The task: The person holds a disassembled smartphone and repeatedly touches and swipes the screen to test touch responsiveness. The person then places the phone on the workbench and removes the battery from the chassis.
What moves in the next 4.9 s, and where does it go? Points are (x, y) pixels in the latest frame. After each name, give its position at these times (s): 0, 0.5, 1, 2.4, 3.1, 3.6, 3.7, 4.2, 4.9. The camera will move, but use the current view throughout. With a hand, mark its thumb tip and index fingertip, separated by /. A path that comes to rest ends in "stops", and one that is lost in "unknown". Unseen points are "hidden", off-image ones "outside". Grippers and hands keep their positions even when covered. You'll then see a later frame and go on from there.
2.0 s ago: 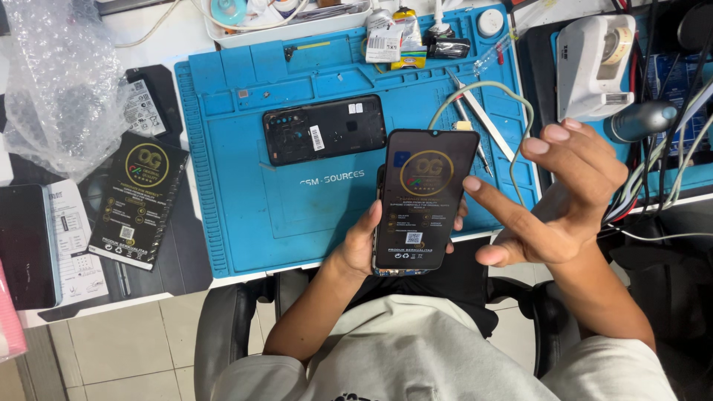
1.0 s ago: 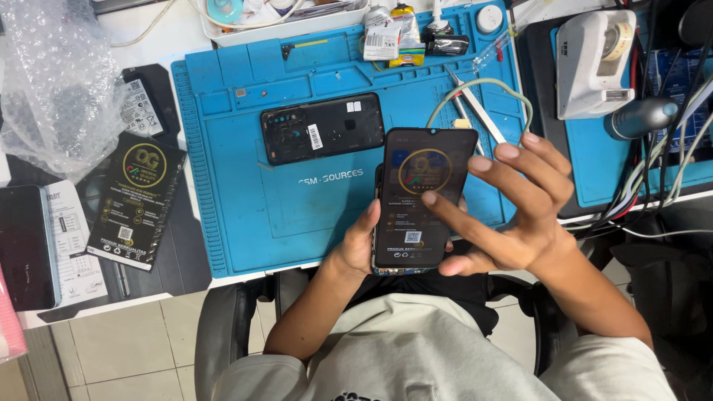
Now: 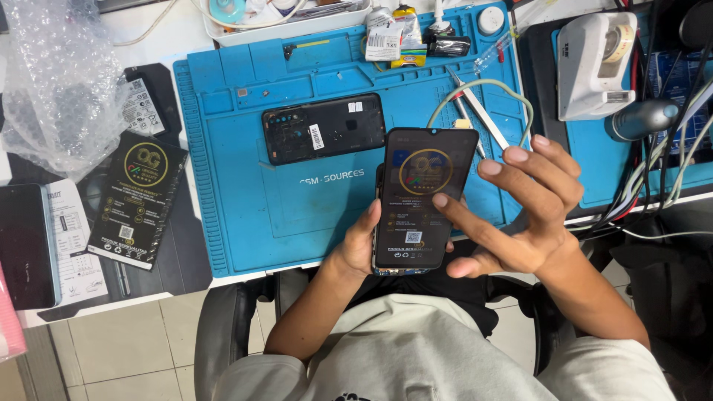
right hand: (440, 282)/(438, 202) (428, 282)/(424, 203) (415, 282)/(407, 204) (435, 275)/(435, 203) (447, 276)/(450, 207) (447, 279)/(449, 212) (440, 279)/(442, 209) (439, 273)/(444, 204) (427, 280)/(426, 208)

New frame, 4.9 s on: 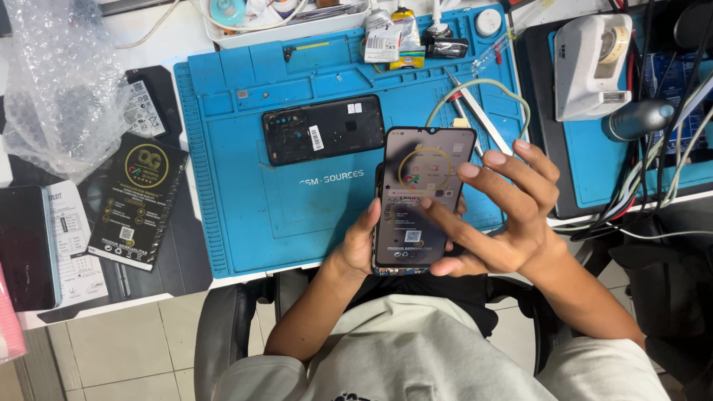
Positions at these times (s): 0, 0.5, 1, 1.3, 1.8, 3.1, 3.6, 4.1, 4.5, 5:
left hand: (371, 199)/(441, 197) (370, 200)/(442, 191) (372, 198)/(441, 195) (373, 200)/(439, 197) (372, 200)/(439, 194) (371, 199)/(438, 192) (372, 198)/(439, 195) (371, 198)/(444, 183) (371, 198)/(449, 184) (372, 196)/(449, 181)
right hand: (426, 278)/(425, 207) (419, 281)/(417, 209) (439, 266)/(449, 200) (428, 268)/(433, 198) (418, 277)/(417, 208) (434, 272)/(437, 202) (437, 275)/(439, 201) (454, 249)/(464, 169) (452, 241)/(465, 162) (456, 240)/(469, 165)

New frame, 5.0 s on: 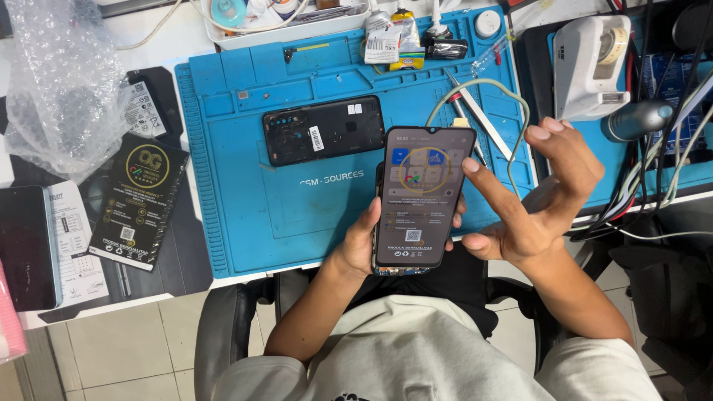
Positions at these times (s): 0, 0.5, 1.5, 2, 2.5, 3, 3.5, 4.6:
right hand: (456, 239)/(469, 164) (458, 234)/(467, 162) (433, 314)/(422, 259) (469, 263)/(471, 197) (437, 294)/(435, 247) (430, 298)/(426, 243) (439, 303)/(436, 248) (453, 269)/(461, 204)

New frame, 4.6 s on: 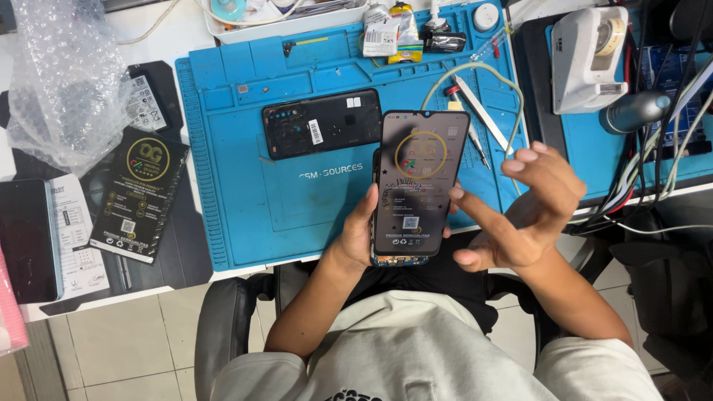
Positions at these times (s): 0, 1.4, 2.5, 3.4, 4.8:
right hand: (450, 259)/(458, 195) (435, 278)/(434, 222) (694, 389)/(528, 354) (553, 346)/(498, 304) (446, 133)/(462, 113)

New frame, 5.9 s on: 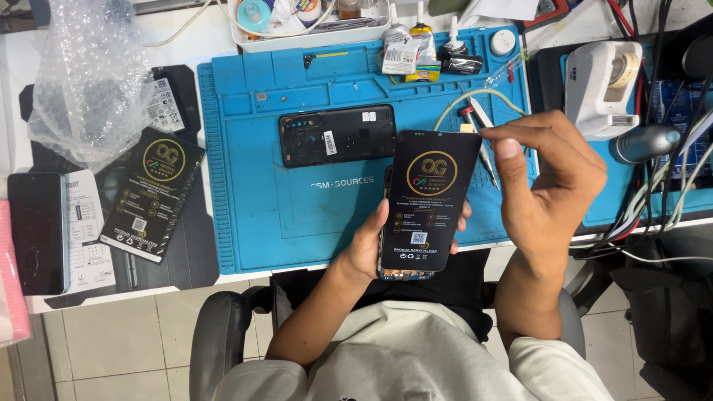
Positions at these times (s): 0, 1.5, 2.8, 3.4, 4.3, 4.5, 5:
right hand: (500, 135)/(494, 130) (490, 190)/(478, 174) (444, 265)/(453, 240) (440, 267)/(447, 240) (437, 252)/(445, 231) stops

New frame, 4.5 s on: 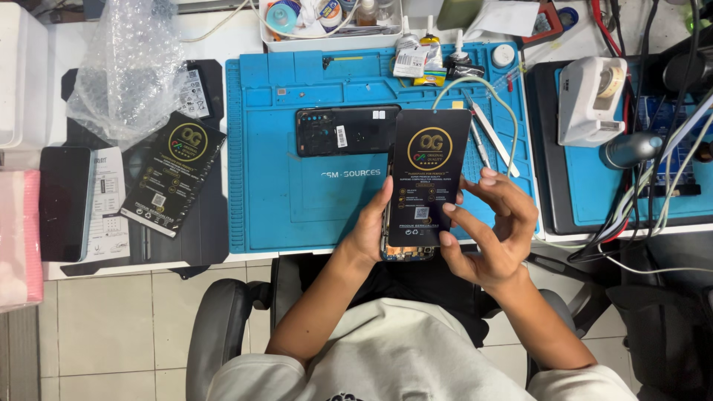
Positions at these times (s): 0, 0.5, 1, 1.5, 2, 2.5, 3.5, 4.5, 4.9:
right hand: (440, 226)/(447, 206) (440, 225)/(448, 207) (450, 235)/(450, 217) (424, 259)/(433, 232) (424, 287)/(420, 256) (425, 283)/(426, 250) (544, 195)/(538, 224) (444, 235)/(493, 165) (445, 233)/(493, 163)

